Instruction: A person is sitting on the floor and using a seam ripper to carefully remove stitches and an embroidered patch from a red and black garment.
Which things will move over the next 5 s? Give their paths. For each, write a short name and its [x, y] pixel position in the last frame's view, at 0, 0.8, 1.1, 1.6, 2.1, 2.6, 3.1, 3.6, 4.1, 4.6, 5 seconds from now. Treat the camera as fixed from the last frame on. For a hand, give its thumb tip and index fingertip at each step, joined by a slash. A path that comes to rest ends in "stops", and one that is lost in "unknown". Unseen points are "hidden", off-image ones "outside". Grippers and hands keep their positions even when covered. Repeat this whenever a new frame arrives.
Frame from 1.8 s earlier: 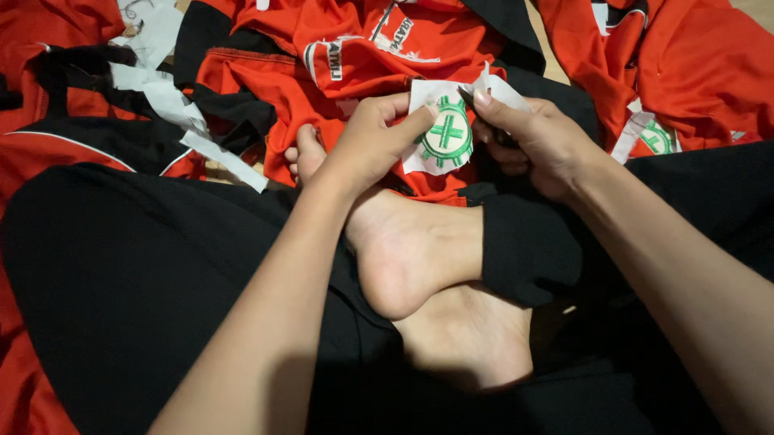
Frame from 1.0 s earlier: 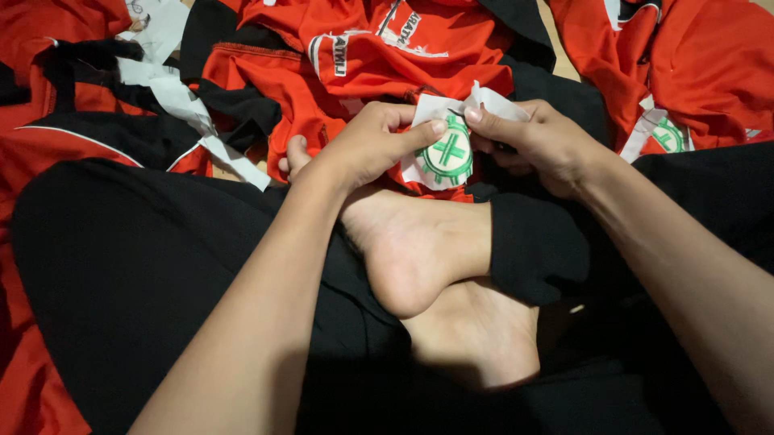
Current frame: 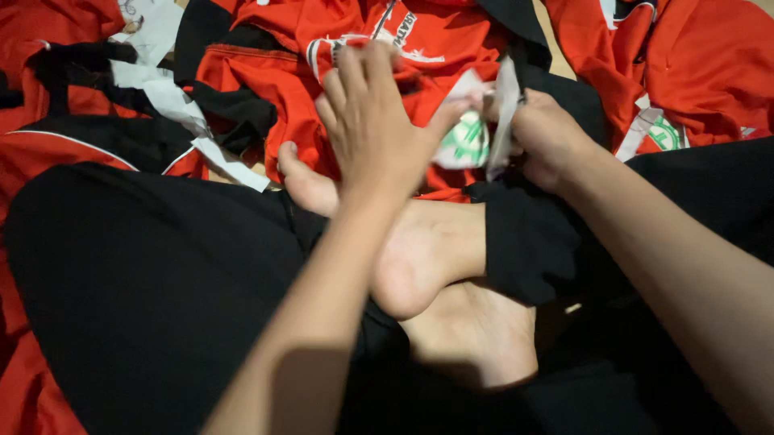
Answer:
black thread snips: hidden hidden hidden [539, 64] [525, 69] [512, 74] [525, 72] [476, 78] [462, 90] stops
white backing fabric scrap: [504, 111] [569, 113] [586, 105] [550, 112] [611, 102] [615, 108] stops
left hand: [473, 99]/[393, 61] [384, 73]/[368, 30] [487, 126]/[445, 60] [441, 107]/[439, 95] [423, 87]/[424, 78] [432, 93]/[431, 80] [458, 107]/[462, 100] [429, 92]/[433, 95] [447, 87]/[434, 110] [452, 94]/[440, 112] [452, 93]/[443, 107]
right hand: [472, 98]/[483, 109] [488, 79]/[503, 86] [499, 66]/[486, 67] [477, 102]/[479, 91] [562, 34]/[553, 85] [484, 69]/[471, 89] [473, 90]/[493, 99] [481, 84]/[476, 97] [468, 89]/[453, 98] [477, 99]/[460, 94] [476, 92]/[456, 106]

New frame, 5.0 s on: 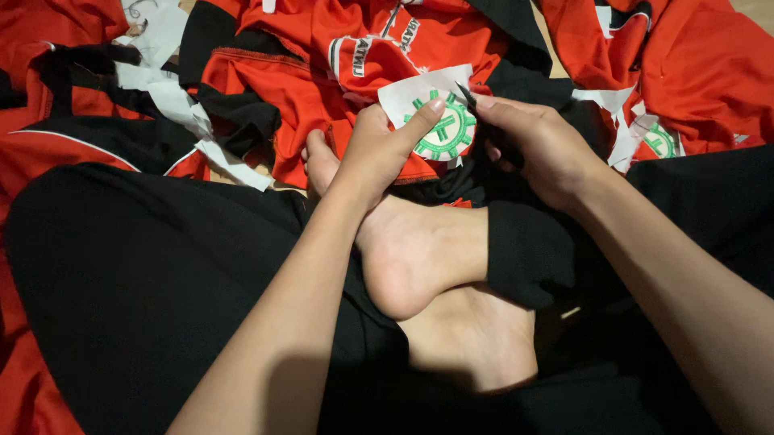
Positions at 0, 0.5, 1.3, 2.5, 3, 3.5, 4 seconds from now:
black thread snips: [469, 98] [465, 105] [455, 125] [469, 110] [460, 124] [464, 118] [461, 127]
left hand: [457, 100]/[447, 113] [458, 104]/[449, 119] [467, 143]/[454, 143] [450, 123]/[444, 103] [435, 111]/[439, 120] [432, 106]/[432, 118] [455, 147]/[427, 112]
right hand: [479, 99]/[460, 112] [479, 108]/[460, 111] [467, 126]/[472, 155] [479, 112]/[474, 134] [471, 123]/[475, 154] [480, 115]/[480, 143] [468, 129]/[474, 155]

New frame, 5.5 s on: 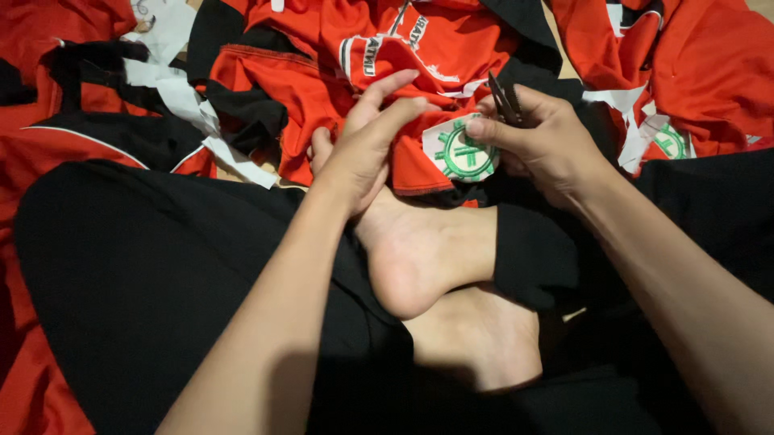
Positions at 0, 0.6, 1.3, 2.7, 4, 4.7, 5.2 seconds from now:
red and black garment with green patch: [399, 77] [397, 76] [397, 77] [404, 60] [402, 69] [402, 76] [403, 77]
black thread snips: [505, 101] [501, 93] [499, 95] [573, 75] [507, 117] [519, 84] [521, 80]
left hand: [425, 102]/[419, 72] [416, 100]/[412, 79] [437, 104]/[446, 112] [444, 147]/[453, 74] [402, 132]/[376, 30] [454, 125]/[424, 138] [475, 117]/[462, 106]
right hand: [468, 128]/[484, 116] [468, 126]/[471, 98] [471, 124]/[468, 95] [537, 91]/[544, 77] [471, 117]/[471, 113] [477, 96]/[487, 120] [475, 93]/[479, 107]

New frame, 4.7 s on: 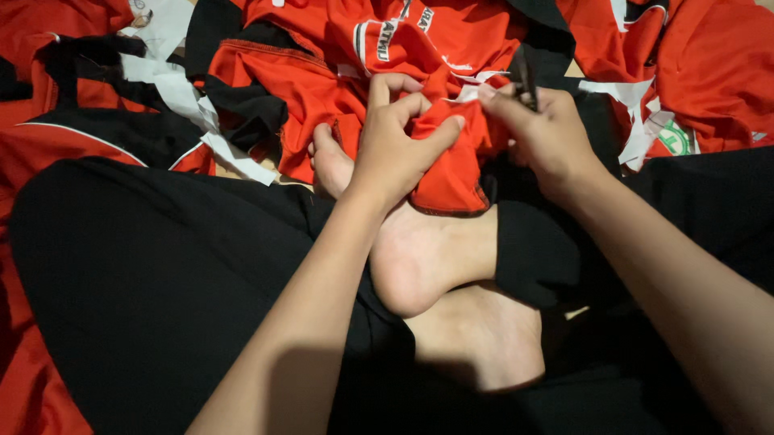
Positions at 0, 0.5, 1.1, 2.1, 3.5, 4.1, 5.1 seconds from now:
black thread snips: [524, 80] [525, 75] [466, 95] [471, 100] [465, 110] [478, 111] [469, 112]
left hand: [457, 121]/[427, 135] [479, 113]/[465, 103] [438, 101]/[433, 90] [435, 102]/[433, 90] [460, 123]/[443, 130] [470, 117]/[449, 122] [459, 127]/[441, 134]
right hand: [480, 92]/[491, 117] [479, 89]/[483, 104] [474, 107]/[456, 82] [482, 103]/[463, 92] [471, 116]/[458, 102] [467, 110]/[452, 103] [467, 117]/[457, 102]

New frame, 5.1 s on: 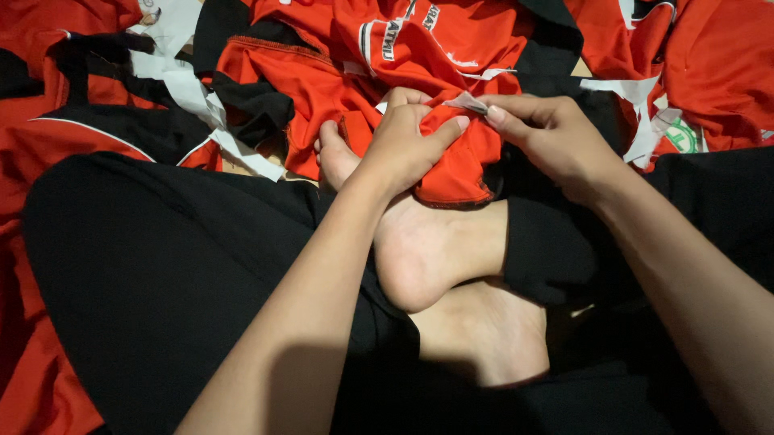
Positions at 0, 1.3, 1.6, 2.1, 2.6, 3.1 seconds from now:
black thread snips: [476, 108] [472, 106] [484, 107] [477, 107] [512, 95] [531, 75]
left hand: [465, 123]/[447, 130] [457, 116]/[426, 112] [455, 119]/[435, 118] [455, 118]/[435, 122] [462, 116]/[439, 119] [453, 107]/[447, 87]
right hand: [474, 112]/[464, 97] [485, 108]/[467, 103] [458, 114]/[456, 100] [472, 114]/[457, 85] [498, 90]/[487, 76] [486, 84]/[482, 75]

